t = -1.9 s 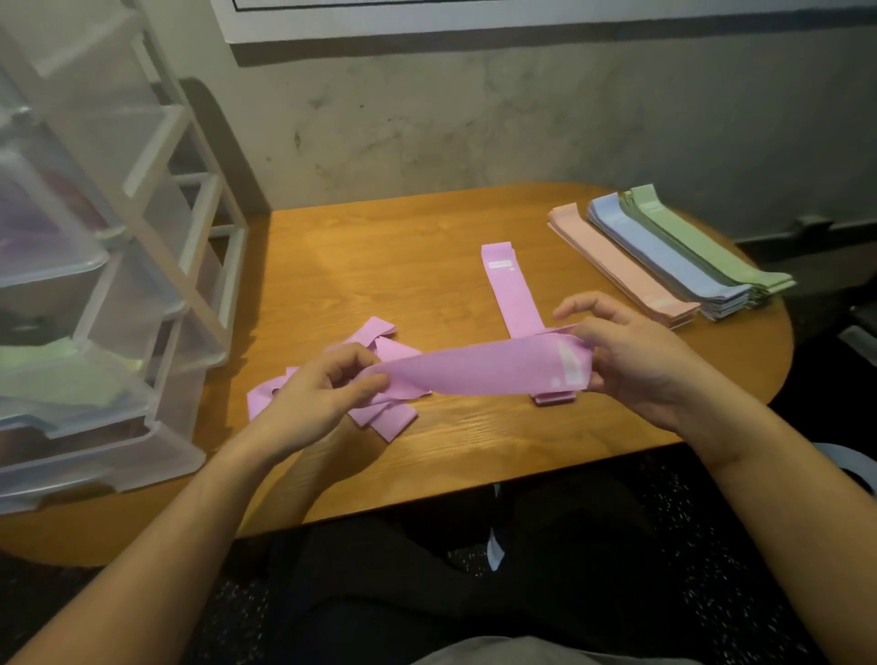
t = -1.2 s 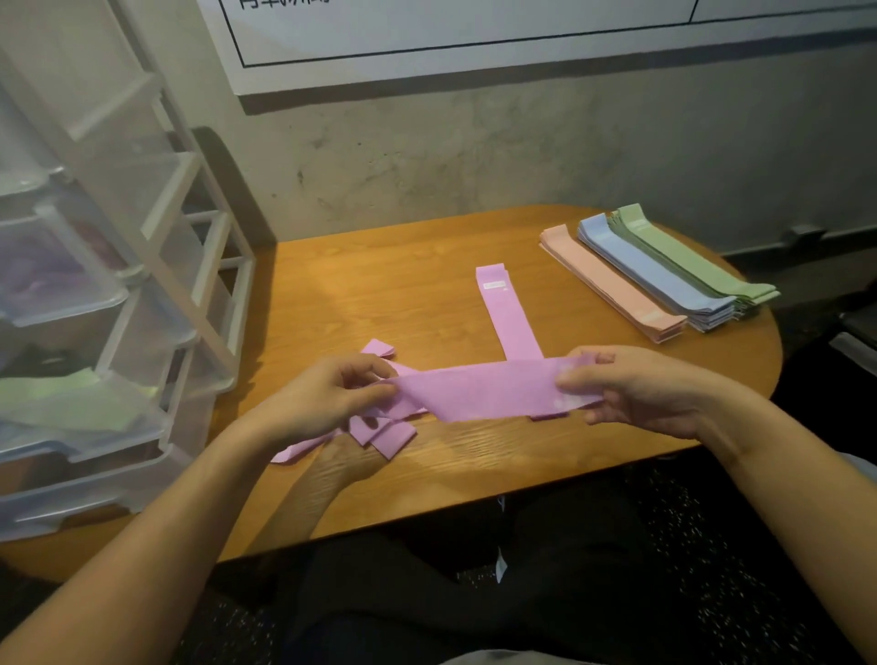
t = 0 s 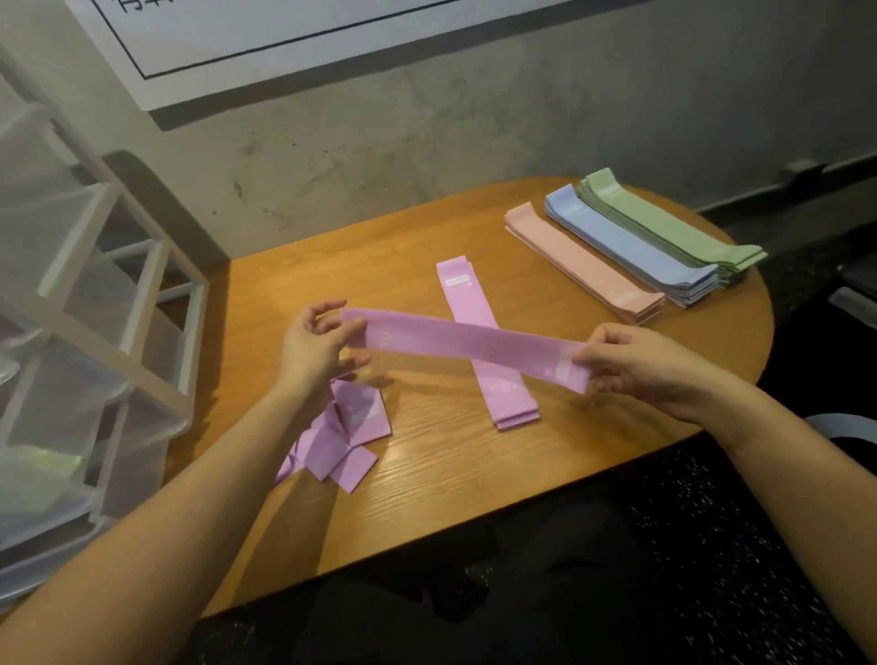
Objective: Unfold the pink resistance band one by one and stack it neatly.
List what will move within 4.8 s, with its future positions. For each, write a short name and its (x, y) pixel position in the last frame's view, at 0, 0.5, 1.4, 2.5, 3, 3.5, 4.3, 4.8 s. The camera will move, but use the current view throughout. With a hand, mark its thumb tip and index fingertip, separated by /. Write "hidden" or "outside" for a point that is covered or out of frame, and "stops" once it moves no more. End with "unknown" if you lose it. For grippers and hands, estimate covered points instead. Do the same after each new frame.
pink resistance band: (466, 341) (485, 328) (484, 328) (483, 340) (486, 338) (466, 336) stops
pink resistance band: (333, 454) (333, 454) (333, 454) (333, 454) (333, 454) (333, 454) (325, 449) (311, 440)
left hand: (363, 322)/(346, 305) (406, 266)/(401, 261) (449, 254)/(452, 247) (450, 263)/(451, 263) (440, 270)/(440, 266) (366, 332)/(374, 327) (284, 458)/(276, 435) (290, 455)/(284, 432)
right hand: (571, 363)/(584, 362) (574, 369)/(551, 364) (515, 400)/(512, 393) (521, 419)/(515, 415) (521, 382)/(511, 373) (493, 369)/(479, 360) (316, 439)/(317, 424) (325, 420)/(313, 415)

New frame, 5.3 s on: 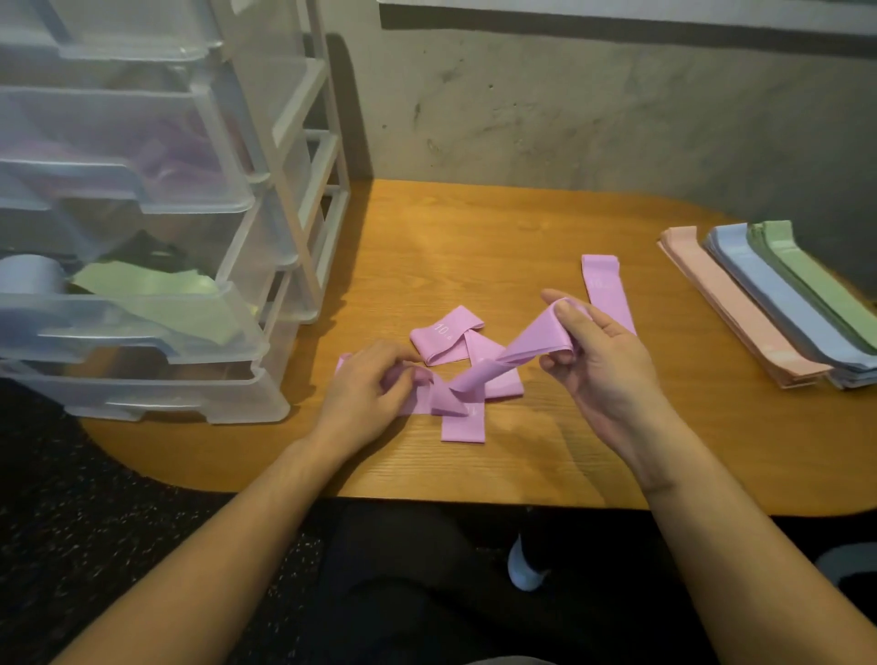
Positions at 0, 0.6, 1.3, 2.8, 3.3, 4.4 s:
pink resistance band: (496, 365) (564, 353) (614, 383) (689, 390) (720, 335) (659, 320)
left hand: (413, 371)/(424, 360) (546, 357)/(548, 325) (655, 327)/(608, 356) (738, 307)/(744, 299) (732, 237)/(756, 234) (636, 213)/(631, 213)
right hand: (554, 305)/(539, 296) (630, 277)/(589, 266) (688, 324)/(675, 273) (795, 262)/(725, 299) (709, 343)/(700, 329) (687, 395)/(693, 385)

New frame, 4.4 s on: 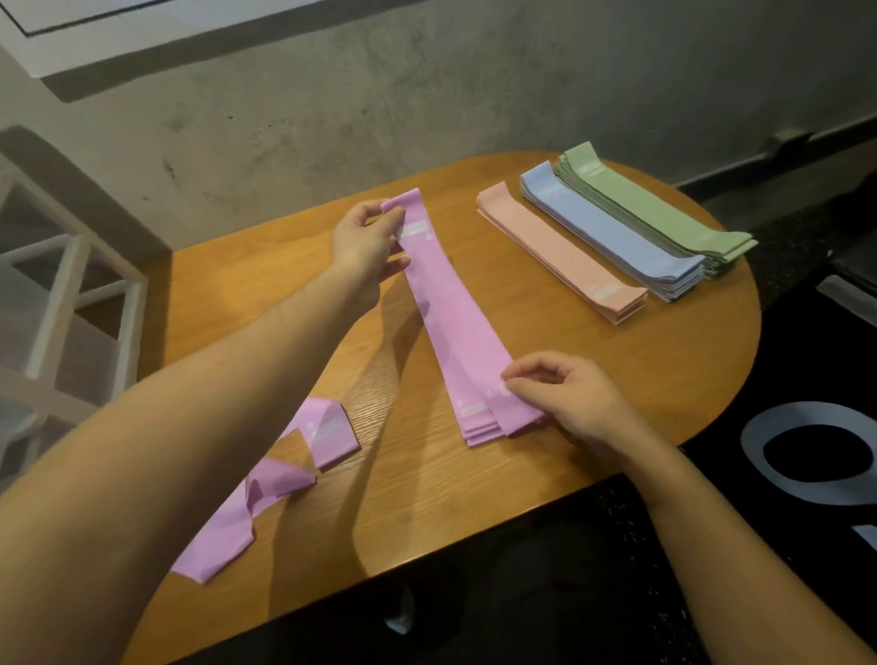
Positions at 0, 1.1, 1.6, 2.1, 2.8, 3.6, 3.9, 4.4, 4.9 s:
pink resistance band: (459, 315) (450, 341) (451, 342) (456, 337) (450, 356) stops
pink resistance band: (318, 418) (318, 418) (318, 418) (318, 418) (318, 418) (277, 404) (280, 408) (265, 405) (304, 390)
left hand: (401, 210)/(399, 210) (401, 256)/(408, 249) (402, 261)/(406, 254) (415, 254)/(420, 245) (353, 309)/(360, 300) (266, 433)/(253, 410) (248, 425)/(254, 418) (227, 409)/(235, 413) (275, 356)/(278, 352)
right hand: (505, 386)/(501, 378) (485, 421)/(482, 417) (486, 419)/(484, 415) (489, 420)/(486, 406) (483, 367)/(480, 367) (303, 414)/(281, 410) (295, 390)/(274, 372) (276, 361)/(249, 344) (271, 316)/(250, 307)

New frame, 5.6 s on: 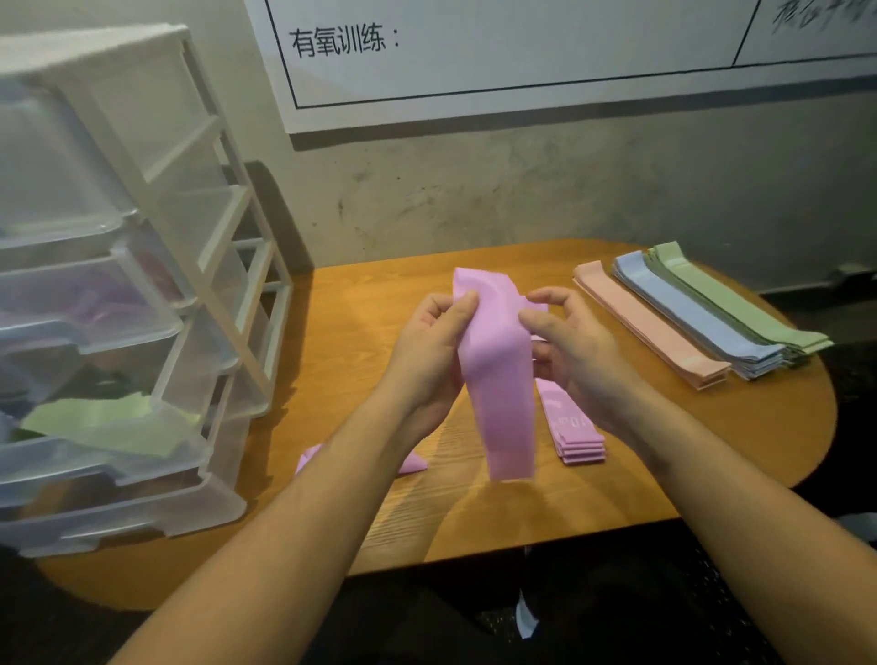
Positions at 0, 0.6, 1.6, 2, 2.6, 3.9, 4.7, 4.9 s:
pink resistance band: (499, 373) (521, 376) (535, 320) (543, 315) (570, 321) (559, 368) (554, 376) (554, 374)
left hand: (475, 298)/(474, 312) (513, 297)/(517, 297) (494, 237)/(510, 227) (493, 227)/(496, 225) (510, 243)/(507, 240) (527, 290)/(525, 287) (522, 301)/(518, 301) (520, 304)/(516, 297)
right hand: (511, 311)/(515, 301) (527, 326)/(540, 325) (564, 376)/(571, 360) (594, 392)/(584, 384) (625, 423)/(610, 397) (587, 432)/(574, 423) (581, 443)/(574, 438) (580, 439)/(571, 436)

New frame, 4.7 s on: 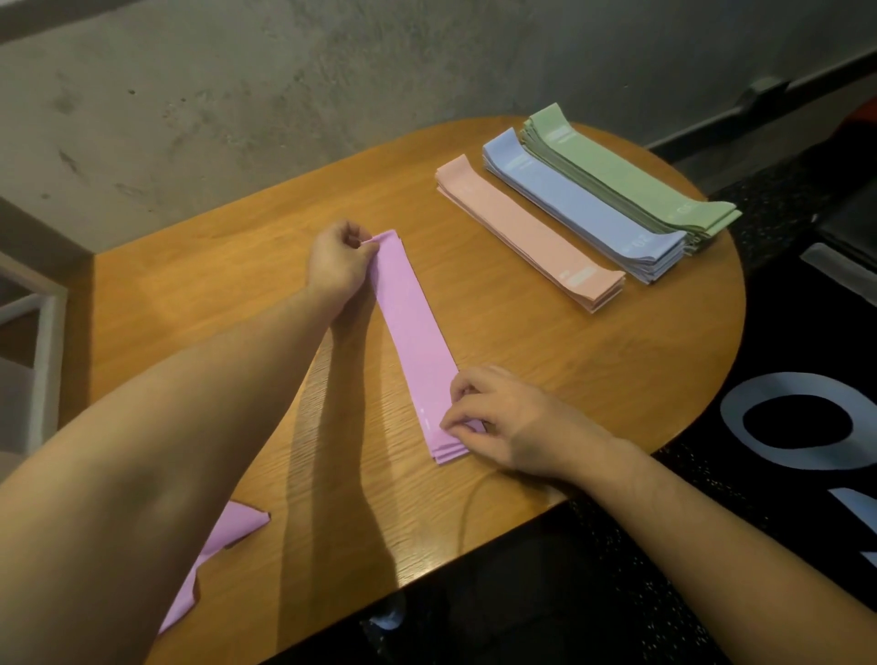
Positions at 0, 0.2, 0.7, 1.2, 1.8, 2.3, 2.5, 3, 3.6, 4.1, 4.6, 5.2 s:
pink resistance band: (417, 343) (416, 341) (378, 356) stops
pink resistance band: (217, 542) (217, 542) (217, 542) (217, 542) (189, 533) (214, 509) (210, 507) (222, 461) (263, 433) (309, 400) (322, 424) (328, 431)
left hand: (372, 240)/(367, 240) (369, 244)/(363, 234) (313, 309)/(320, 302) (135, 493)/(140, 477) (160, 589)/(137, 540) (144, 581)/(156, 551) (128, 575)/(125, 558) (129, 526)/(128, 523) (149, 506)/(189, 462) (106, 488)/(125, 461) (124, 469)/(171, 446) (164, 519)/(165, 473)
right hand: (453, 432)/(446, 425) (450, 430)/(442, 424) (430, 393)/(412, 388) (297, 463)/(271, 460) (155, 574)/(153, 517) (222, 489)/(207, 494) (227, 487)/(208, 479) (247, 437)/(247, 437) (288, 411)/(276, 394) (391, 344)/(376, 311) (399, 390)/(394, 349) (403, 432)/(429, 424)

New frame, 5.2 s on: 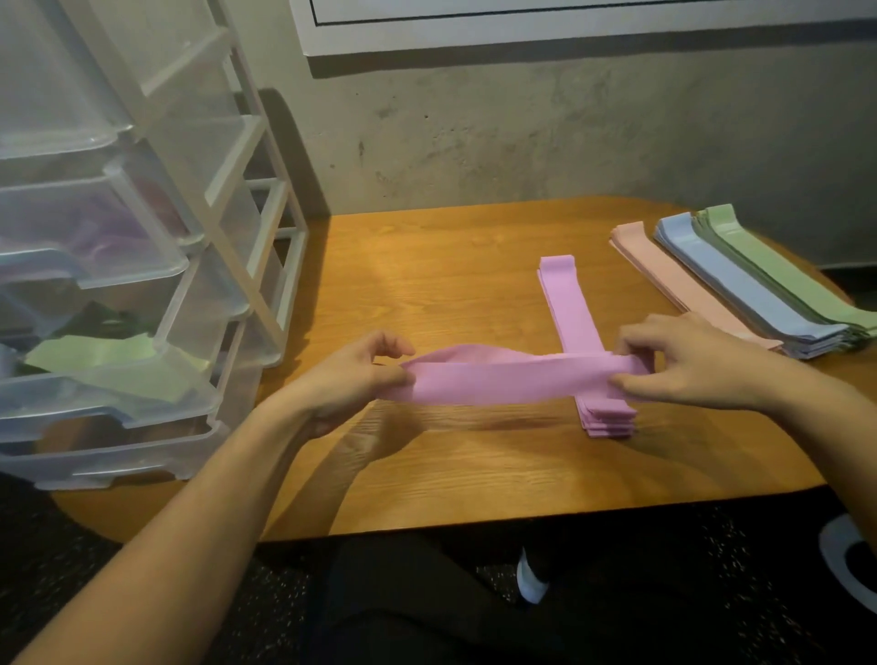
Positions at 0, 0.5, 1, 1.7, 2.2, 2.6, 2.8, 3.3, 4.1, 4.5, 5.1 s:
pink resistance band: (514, 378) (531, 385) (549, 367) (603, 325) (603, 317) (582, 345) (583, 348) (576, 352) hidden hidden hidden
stack of pink resistance bands: (580, 337) (580, 337) (580, 337) (580, 337) (580, 337) (580, 337) (580, 337) (631, 325) (560, 306) (549, 312) (560, 309)
left hand: (421, 381)/(416, 357) (419, 387)/(420, 402) (441, 337)/(450, 344) (512, 255)/(508, 257) (565, 234)/(551, 238) (574, 263)/(561, 260) (572, 270)/(563, 255) (559, 275)/(555, 267) (456, 293)/(466, 282) (451, 301)/(454, 298) (448, 305)/(461, 291)
right hand: (605, 382)/(626, 384) (629, 364)/(650, 372) (652, 371)/(677, 370) (710, 394)/(690, 375) (655, 384)/(650, 374) (612, 414)/(605, 412) (619, 380)/(611, 375) (599, 380)/(611, 363) (600, 367)/(583, 351) (601, 359)/(585, 337) (625, 369)/(609, 351)

